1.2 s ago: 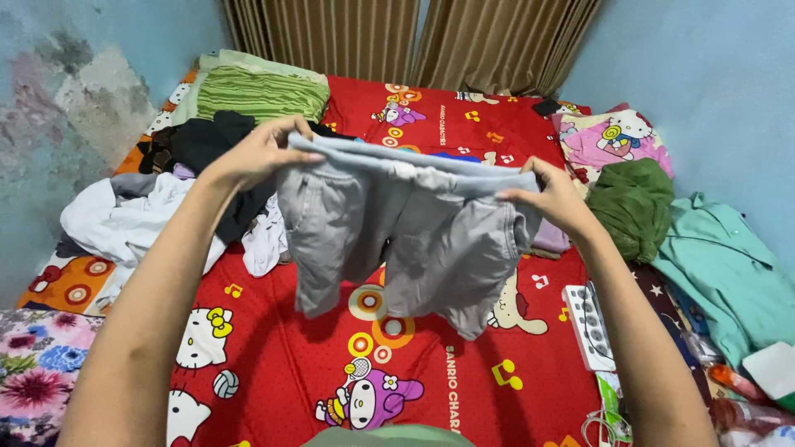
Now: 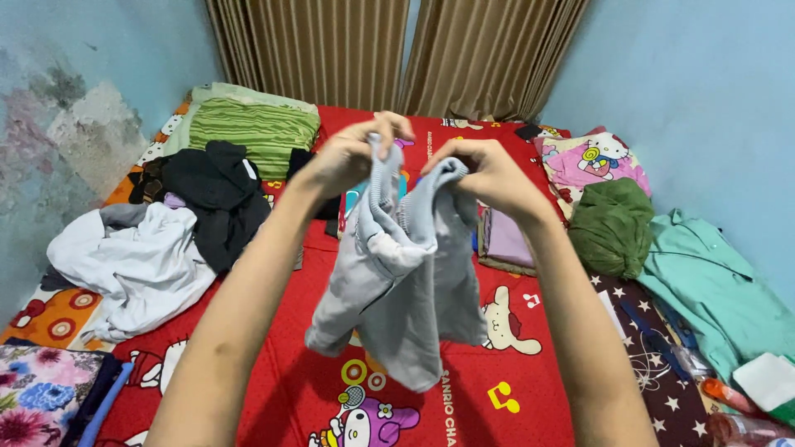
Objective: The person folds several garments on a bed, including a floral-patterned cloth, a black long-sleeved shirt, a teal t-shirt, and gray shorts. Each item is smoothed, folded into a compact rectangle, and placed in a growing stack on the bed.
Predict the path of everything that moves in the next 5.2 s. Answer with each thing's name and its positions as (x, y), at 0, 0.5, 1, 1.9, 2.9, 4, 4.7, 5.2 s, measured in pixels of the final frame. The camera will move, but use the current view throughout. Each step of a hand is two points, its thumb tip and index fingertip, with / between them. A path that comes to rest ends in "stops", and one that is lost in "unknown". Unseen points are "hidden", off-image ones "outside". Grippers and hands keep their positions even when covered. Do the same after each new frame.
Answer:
gray shorts: (397, 273) (400, 253) (395, 247) (384, 295) (375, 321) (368, 322) (383, 289) (368, 272)
left hand: (375, 167)/(379, 160) (376, 173)/(387, 142) (365, 214)/(374, 190) (358, 341)/(375, 317) (357, 305)/(354, 297) (333, 328)/(341, 336) (356, 294)/(362, 276) (347, 245)/(335, 245)
right hand: (444, 195)/(429, 175) (420, 192)/(422, 174) (424, 213)/(428, 174) (422, 342)/(411, 311) (399, 307)/(403, 295) (401, 324)/(397, 332) (391, 276)/(383, 274) (405, 274)/(411, 275)

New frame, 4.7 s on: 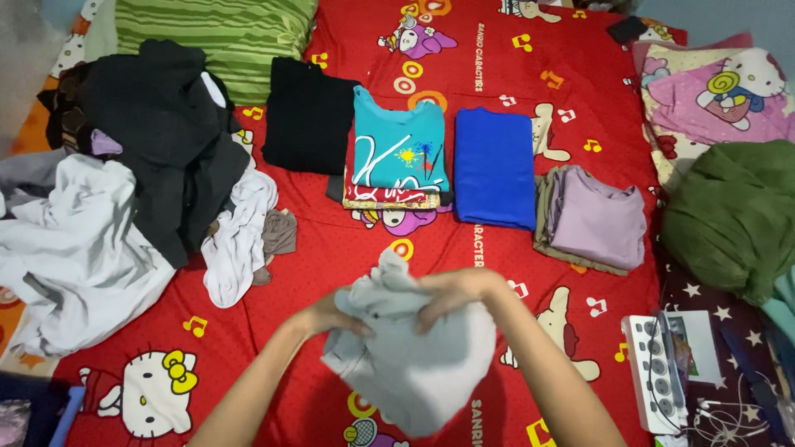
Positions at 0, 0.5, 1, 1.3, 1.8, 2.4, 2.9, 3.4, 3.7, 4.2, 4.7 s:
gray shorts: (410, 345) (384, 291) (393, 205) (402, 134) (393, 146) stops
black long-sleeved shirt: (164, 139) (164, 139) (164, 139) (164, 139) (164, 139) (164, 139) (160, 143) (178, 191) (227, 266) (332, 359) (361, 371)
left hand: (370, 338)/(376, 296) (357, 262)/(338, 246) (363, 177)/(338, 162) (346, 91)/(320, 99) (307, 132)/(299, 148) (201, 244)/(171, 226) (214, 255)/(189, 238) (244, 306)/(240, 291) (269, 319)/(268, 304) (400, 405)/(402, 399) (426, 430)/(425, 427)
right hand: (424, 335)/(409, 314) (430, 284)/(436, 275) (438, 195)/(458, 178) (478, 114)/(490, 129) (444, 131)/(447, 139) (260, 188)/(261, 186) (186, 248)/(207, 240) (281, 283)/(278, 263) (357, 356)/(350, 342) outside (462, 446)/(463, 427)

